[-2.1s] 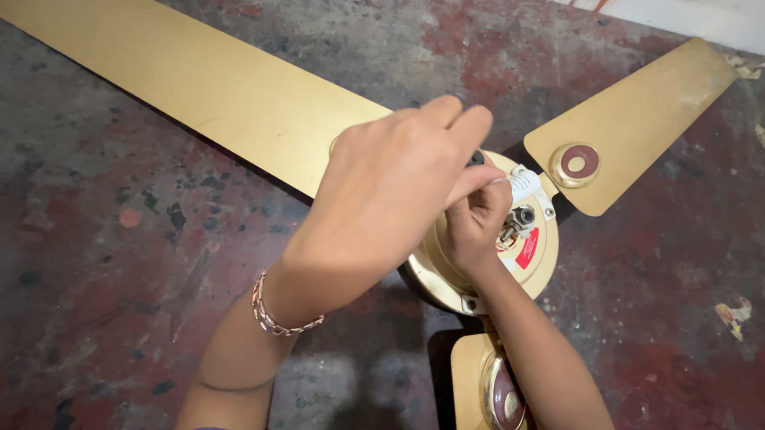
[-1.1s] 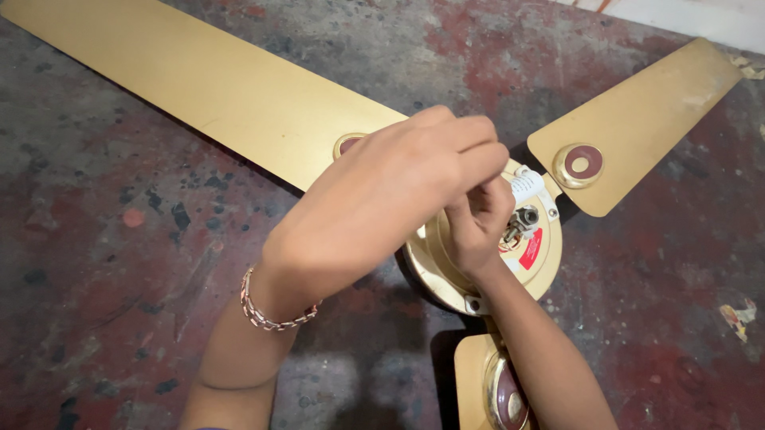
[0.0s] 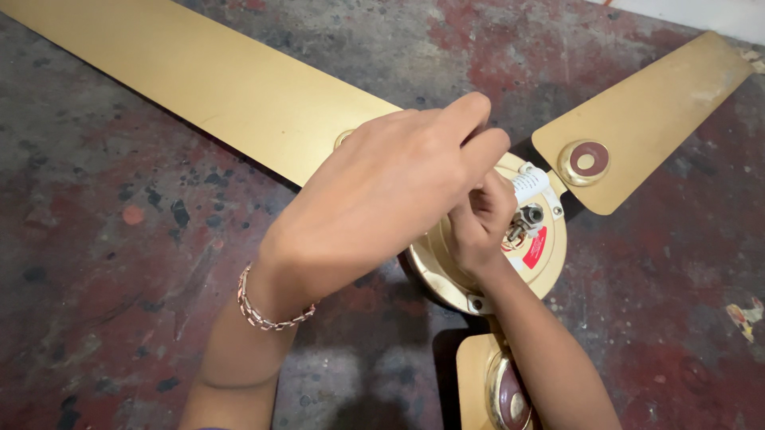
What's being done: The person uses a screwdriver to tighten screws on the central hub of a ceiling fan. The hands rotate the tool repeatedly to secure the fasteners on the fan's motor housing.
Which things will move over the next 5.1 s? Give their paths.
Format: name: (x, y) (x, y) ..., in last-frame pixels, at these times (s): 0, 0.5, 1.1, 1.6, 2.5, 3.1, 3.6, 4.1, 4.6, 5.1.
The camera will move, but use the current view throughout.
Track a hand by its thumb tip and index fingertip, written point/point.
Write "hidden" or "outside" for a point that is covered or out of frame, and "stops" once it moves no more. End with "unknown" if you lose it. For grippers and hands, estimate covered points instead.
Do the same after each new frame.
black-handled screwdriver: hidden hidden (447, 176) (445, 176) (447, 179) (446, 177) (457, 156) (455, 155) (460, 157) (461, 151)
left hand: (465, 191)/(456, 168) (468, 175)/(471, 151) (485, 152)/(480, 140) (481, 143)/(481, 136) (479, 154)/(473, 130) (475, 153)/(457, 135) (482, 168)/(467, 131) (469, 157)/(462, 125) (465, 164)/(470, 136) (478, 163)/(463, 126)
right hand: (449, 185)/(447, 184) (482, 178)/(452, 178) (476, 165)/(435, 167) (464, 163)/(442, 120) (467, 164)/(437, 154) (467, 161)/(437, 162) (460, 169)/(445, 147) (440, 166)/(445, 163) (441, 172)/(450, 171) (457, 170)/(450, 167)

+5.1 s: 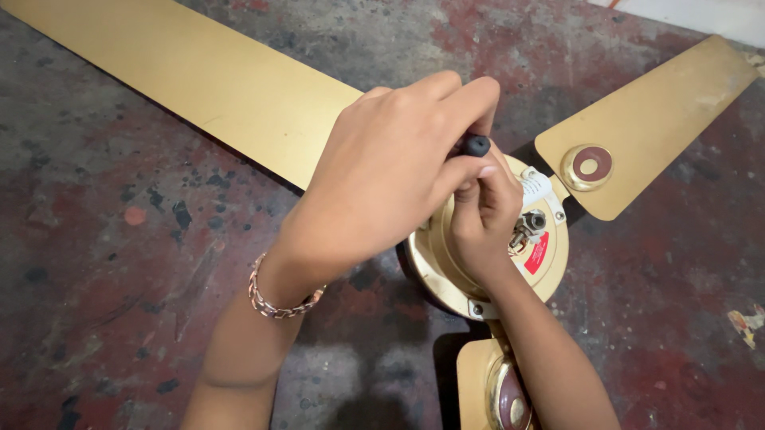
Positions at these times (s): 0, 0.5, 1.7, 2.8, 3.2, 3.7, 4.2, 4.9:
black-handled screwdriver: (464, 153) (470, 157) (466, 162) (485, 168) (486, 165) (497, 176) (507, 186) (486, 166)
left hand: (481, 165)/(467, 127) (496, 173)/(498, 148) (514, 185)/(478, 126) (511, 184)/(498, 128) (509, 189)/(496, 138) (474, 187)/(501, 153) (523, 210)/(506, 157) (499, 203)/(507, 176)
right hand: (460, 171)/(453, 169) (476, 166)/(489, 122) (458, 181)/(489, 160) (487, 189)/(491, 156) (466, 181)/(490, 150) (476, 177)/(506, 145) (452, 193)/(476, 178) (435, 174)/(485, 151)

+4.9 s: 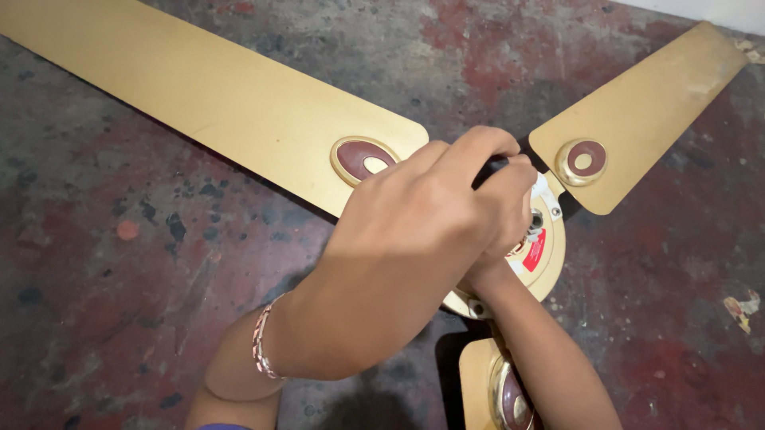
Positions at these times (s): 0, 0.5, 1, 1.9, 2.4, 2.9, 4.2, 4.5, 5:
black-handled screwdriver: (489, 172) (466, 159) (466, 156) (465, 151) (468, 148) (463, 150) hidden hidden hidden
left hand: (506, 215)/(513, 188) (476, 200)/(477, 184) (491, 183)/(475, 154) (463, 196)/(477, 151) (458, 201)/(489, 113) (470, 195)/(479, 155) (517, 192)/(492, 157) (521, 208)/(533, 148) (505, 211)/(523, 135)
right hand: (436, 177)/(486, 154) (433, 192)/(460, 164) (467, 187)/(474, 153) (441, 183)/(525, 141) (452, 180)/(518, 138) (448, 186)/(515, 145) (487, 186)/(509, 162) (474, 189)/(504, 154) (478, 198)/(465, 165)

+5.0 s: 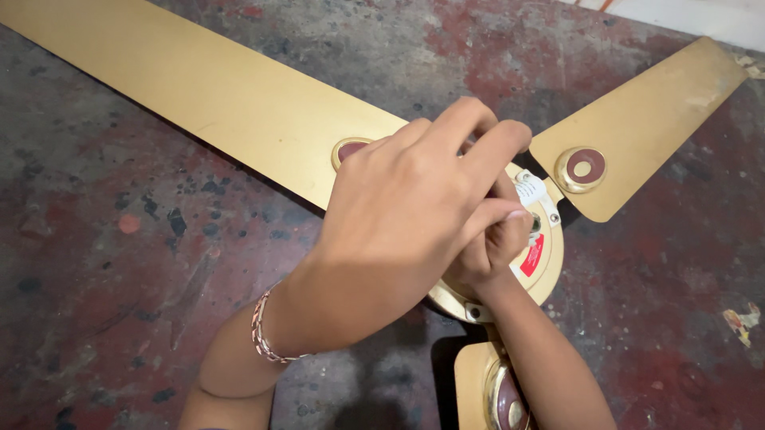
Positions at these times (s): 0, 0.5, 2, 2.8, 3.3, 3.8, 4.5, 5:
left hand: (503, 212)/(521, 138) (486, 212)/(519, 159) (485, 211)/(534, 184) (490, 198)/(485, 175) (507, 207)/(487, 174) (489, 216)/(529, 169) (465, 223)/(526, 182) (486, 210)/(507, 163)
right hand: (477, 201)/(463, 168) (479, 196)/(470, 164) (469, 198)/(482, 173) (474, 192)/(468, 178) (458, 190)/(486, 171) (457, 190)/(512, 153) (449, 191)/(517, 163) (445, 191)/(519, 165)

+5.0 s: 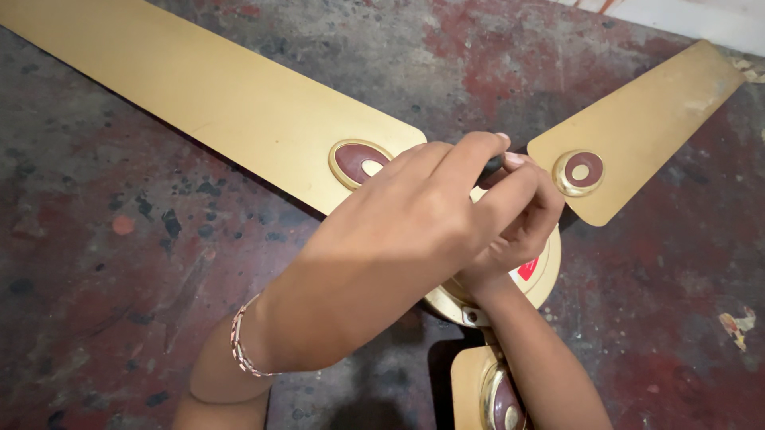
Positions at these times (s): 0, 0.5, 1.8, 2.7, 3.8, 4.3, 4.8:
black-handled screwdriver: (490, 168) (474, 167) hidden hidden (499, 167) hidden hidden
left hand: (488, 216)/(510, 169) (469, 196)/(478, 168) (468, 196)/(500, 133) (473, 174)/(487, 150) (500, 176)/(492, 148) (488, 205)/(501, 181) (487, 204)/(532, 164)
right hand: (446, 195)/(520, 170) (437, 206)/(499, 171) (436, 197)/(499, 161) (463, 191)/(504, 155) (464, 181)/(492, 178) (473, 188)/(466, 174) (452, 190)/(487, 171)

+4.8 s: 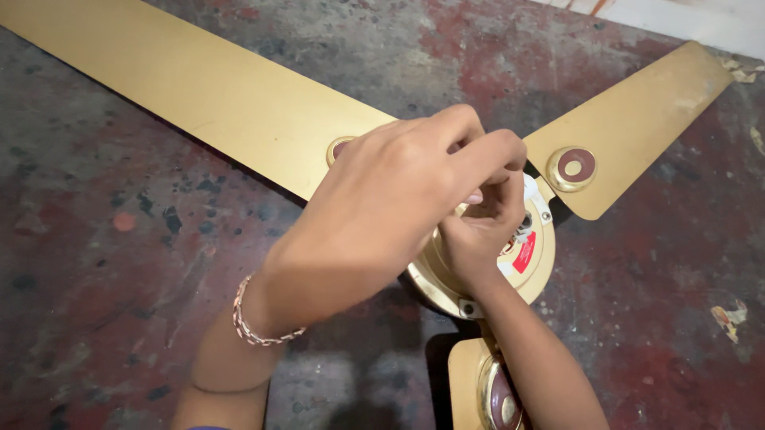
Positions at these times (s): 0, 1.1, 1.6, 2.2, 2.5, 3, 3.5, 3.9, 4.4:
left hand: (467, 200)/(509, 160) (467, 171)/(492, 113) (469, 151)/(484, 92) (480, 182)/(482, 113) (471, 185)/(490, 129) (479, 211)/(499, 149) (456, 177)/(503, 143) (466, 188)/(472, 141) (449, 178)/(504, 150)
right hand: (440, 190)/(473, 170) (432, 186)/(461, 176) (446, 169)/(458, 163) (427, 179)/(458, 167) (466, 191)/(462, 146) (444, 185)/(466, 149) (452, 189)/(461, 144) (430, 184)/(446, 179) (461, 190)/(459, 160)

